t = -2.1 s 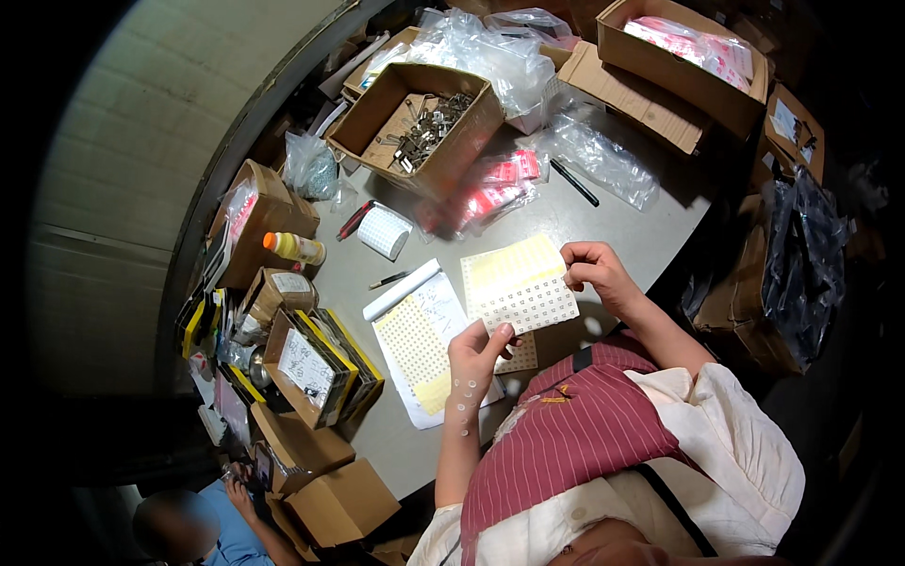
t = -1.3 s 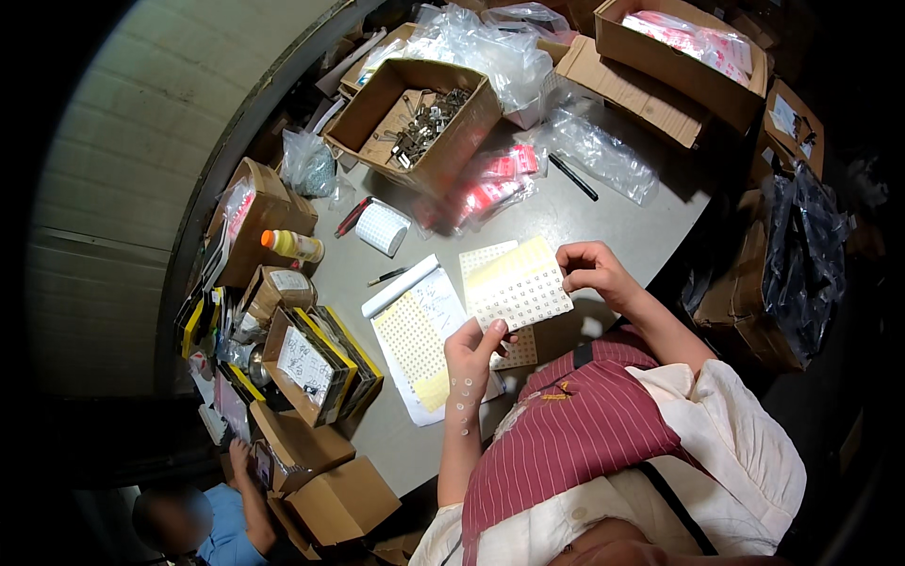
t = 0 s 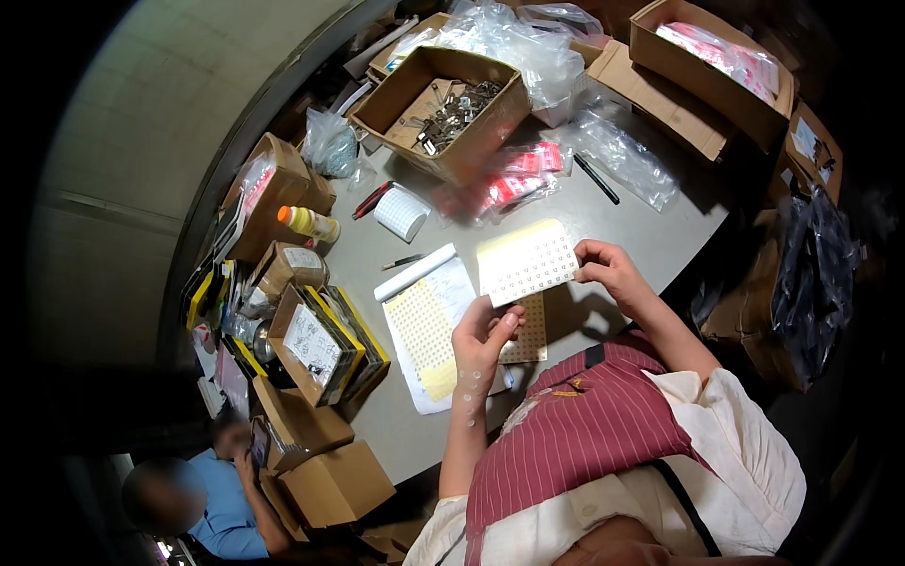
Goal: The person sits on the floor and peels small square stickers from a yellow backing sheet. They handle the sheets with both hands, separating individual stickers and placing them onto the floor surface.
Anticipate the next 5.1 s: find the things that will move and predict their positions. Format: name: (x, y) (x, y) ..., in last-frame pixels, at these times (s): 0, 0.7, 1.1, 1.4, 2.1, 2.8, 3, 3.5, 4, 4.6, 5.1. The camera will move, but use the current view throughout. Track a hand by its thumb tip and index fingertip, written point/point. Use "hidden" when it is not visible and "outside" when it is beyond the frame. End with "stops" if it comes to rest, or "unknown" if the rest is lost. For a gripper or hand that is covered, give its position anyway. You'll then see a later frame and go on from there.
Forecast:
partly used yellow-backed sticker sheet: (527, 266) (529, 274) (534, 279) (540, 259) (525, 284) (512, 287) (520, 296) (516, 307) (521, 308) (512, 317) (510, 322)
left hand: (510, 310)/(510, 297) (498, 310)/(496, 309) (512, 284)/(510, 289) (515, 265)/(512, 278) (514, 300)/(509, 295) (509, 279)/(499, 274) (510, 280)/(501, 274) (504, 299)/(497, 287) (500, 281)/(498, 285) (497, 279)/(491, 281) (494, 270)/(493, 278)
right hand: (577, 274)/(571, 269) (575, 263)/(575, 254) (577, 266)/(572, 234) (544, 355)/(514, 347) (569, 290)/(556, 267) (555, 337)/(512, 317) (545, 325)/(510, 294) (540, 295)/(534, 279) (542, 309)/(511, 291) (538, 342)/(493, 331) (527, 363)/(491, 360)

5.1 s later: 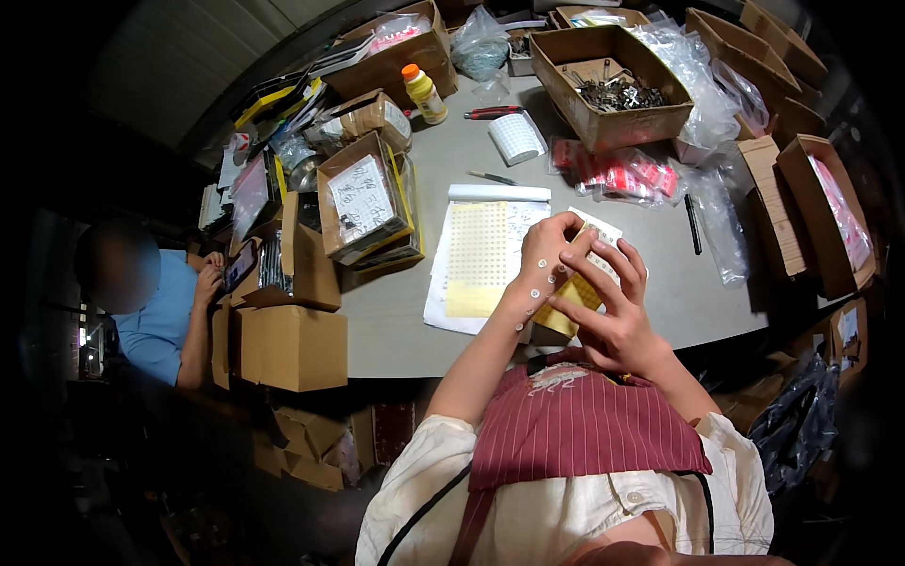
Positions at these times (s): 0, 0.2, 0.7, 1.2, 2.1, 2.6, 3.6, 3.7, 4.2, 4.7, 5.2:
partly used yellow-backed sticker sheet: (585, 282) (587, 279) (595, 269) (592, 266) (601, 263) (599, 263) (589, 282) (588, 284) (586, 296) (582, 292) (589, 283)
left hand: (593, 232)/(582, 239) (591, 233)/(581, 238) (591, 232)/(581, 235) (582, 224)/(576, 230) (585, 228)/(578, 236) (584, 229)/(577, 236) (582, 257)/(576, 258) (584, 258)/(578, 260) (583, 238)/(574, 254) (586, 234)/(573, 251) (583, 244)/(578, 251)
right hand: (585, 325)/(562, 301) (577, 331)/(551, 306) (568, 354)/(547, 334) (550, 365)/(536, 342) (570, 336)/(544, 303) (572, 332)/(547, 303) (609, 265)/(613, 246) (610, 265)/(613, 247) (610, 275)/(610, 258) (599, 279)/(603, 262) (603, 252)/(607, 239)

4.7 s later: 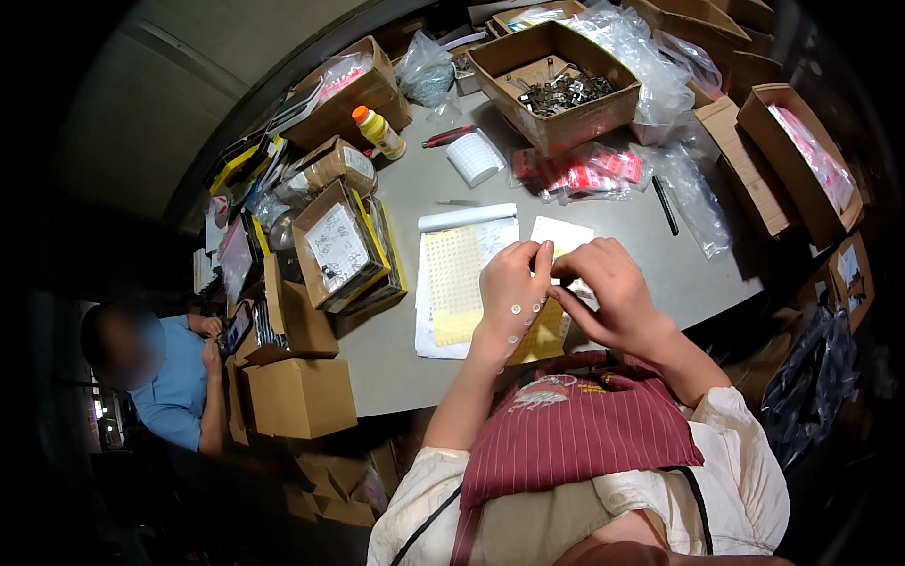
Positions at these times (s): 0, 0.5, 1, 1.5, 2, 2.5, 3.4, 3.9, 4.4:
partly used yellow-backed sticker sheet: (552, 304) (557, 294) (564, 297) (559, 297) (558, 287) (567, 284) (563, 275) (564, 297) (565, 291)
left hand: (548, 246)/(540, 264) (547, 256)/(545, 262) (551, 256)/(553, 257) (551, 254)/(548, 252) (549, 260)/(545, 257) (519, 241)/(519, 232) (544, 272)/(543, 254) (537, 267)/(536, 272) (521, 252)/(540, 257)
right hand: (563, 290)/(562, 274) (563, 263)/(563, 250) (572, 258)/(572, 245) (565, 284)/(564, 269) (558, 263)/(559, 244) (603, 258)/(607, 251) (587, 262)/(582, 245) (581, 263)/(577, 259) (586, 254)/(583, 253)

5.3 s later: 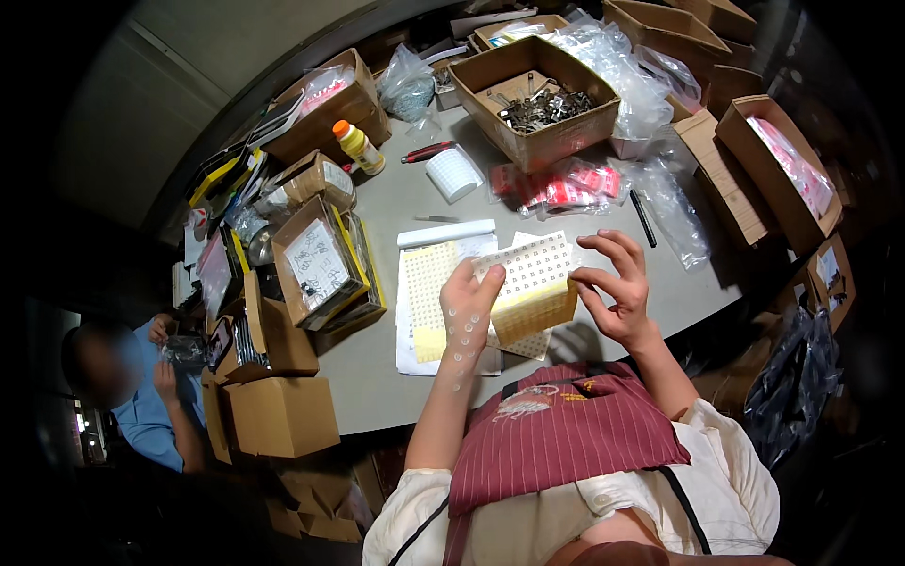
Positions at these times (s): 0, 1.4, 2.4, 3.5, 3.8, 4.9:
partly used yellow-backed sticker sheet: (529, 283) (540, 279) (421, 384) (426, 368) stops
left hand: (499, 268)/(498, 259) (518, 268)/(518, 269) (393, 369)/(393, 365) (402, 344)/(403, 340) stops
right hand: (587, 287)/(580, 276) (541, 339)/(520, 317) (493, 335)/(475, 324) (486, 323)/(474, 308) (481, 319)/(473, 302) (472, 308)/(468, 280)

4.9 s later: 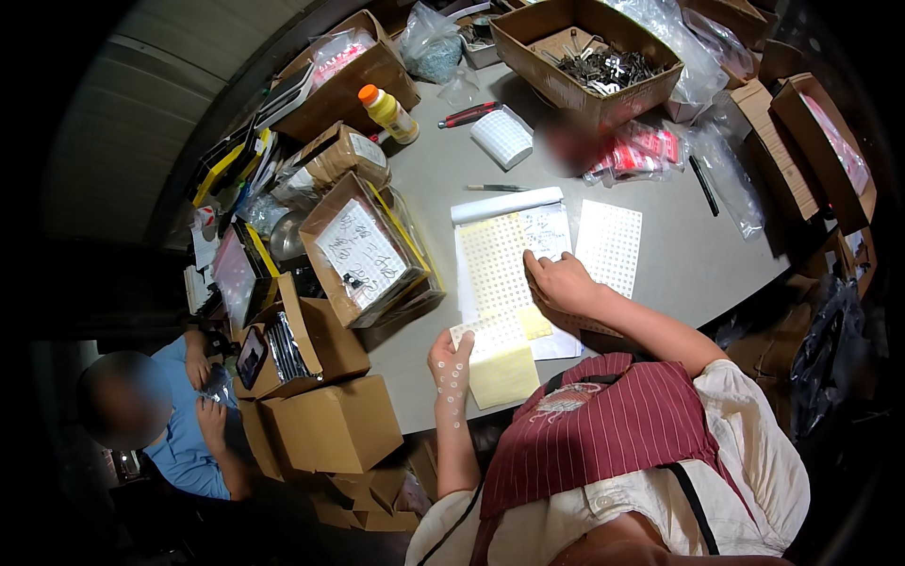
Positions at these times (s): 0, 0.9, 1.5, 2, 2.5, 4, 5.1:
partly used yellow-backed sticker sheet: (498, 355) (497, 358) (499, 357) (507, 343) (517, 337) (627, 314) (656, 324)
full white sticker sheet: (607, 258) (607, 258) (607, 258) (603, 269) (639, 313) (661, 277) (685, 263)
left hand: (469, 333)/(467, 329) (467, 338)/(464, 331) (471, 336)/(468, 330) (473, 327)/(473, 317) (487, 322)/(486, 309) (614, 274)/(611, 263) (637, 298)/(635, 291)
right hand: (539, 284)/(531, 254) (519, 275)/(523, 236) (511, 257)/(516, 221) (599, 297)/(607, 230) (640, 377)/(632, 322) (687, 323)/(679, 310) (707, 302)/(703, 304)

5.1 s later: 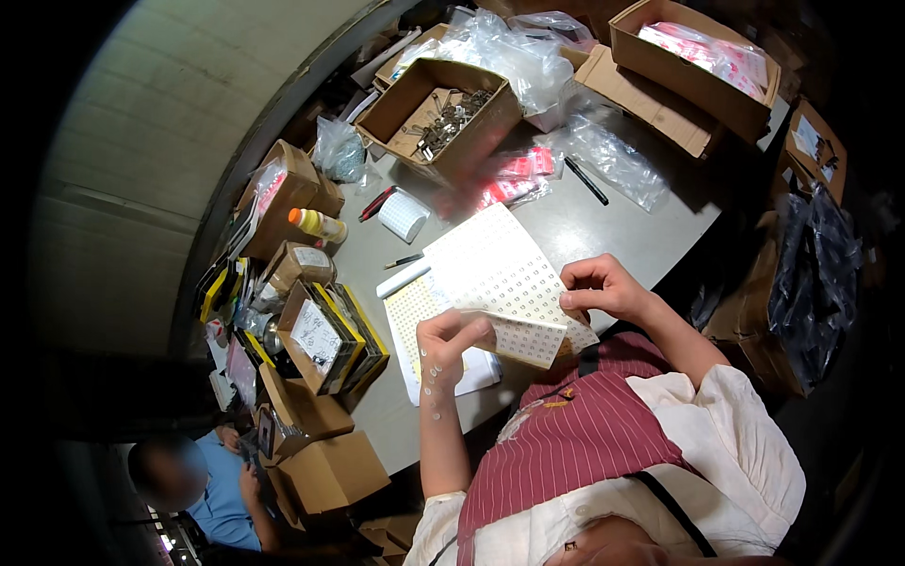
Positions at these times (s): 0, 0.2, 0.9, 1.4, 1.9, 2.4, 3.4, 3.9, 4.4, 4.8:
partly used yellow-backed sticker sheet: (515, 338) (515, 345) (509, 347) (504, 344) (504, 350) (502, 351) (464, 337) (501, 333) (508, 332) (499, 331)
full white sticker sheet: (506, 279) (513, 294) (490, 274) (482, 268) (485, 279) (485, 287) (478, 270) (469, 286) (471, 284) (459, 287)
left hand: (481, 323)/(484, 316) (479, 332)/(481, 321) (477, 338)/(477, 325) (473, 337)/(475, 322) (476, 344)/(477, 332) (477, 346)/(478, 334) (438, 330)/(437, 315) (481, 326)/(481, 315) (485, 323)/(487, 313) (464, 318)/(470, 307)
right hand: (563, 301)/(567, 304) (560, 300)/(564, 304) (542, 288)/(552, 296) (531, 276)/(549, 285) (525, 264)/(542, 280) (524, 253)/(541, 270) (487, 273)/(477, 241) (479, 298)/(471, 258) (479, 298)/(474, 259) (481, 283)/(473, 262)

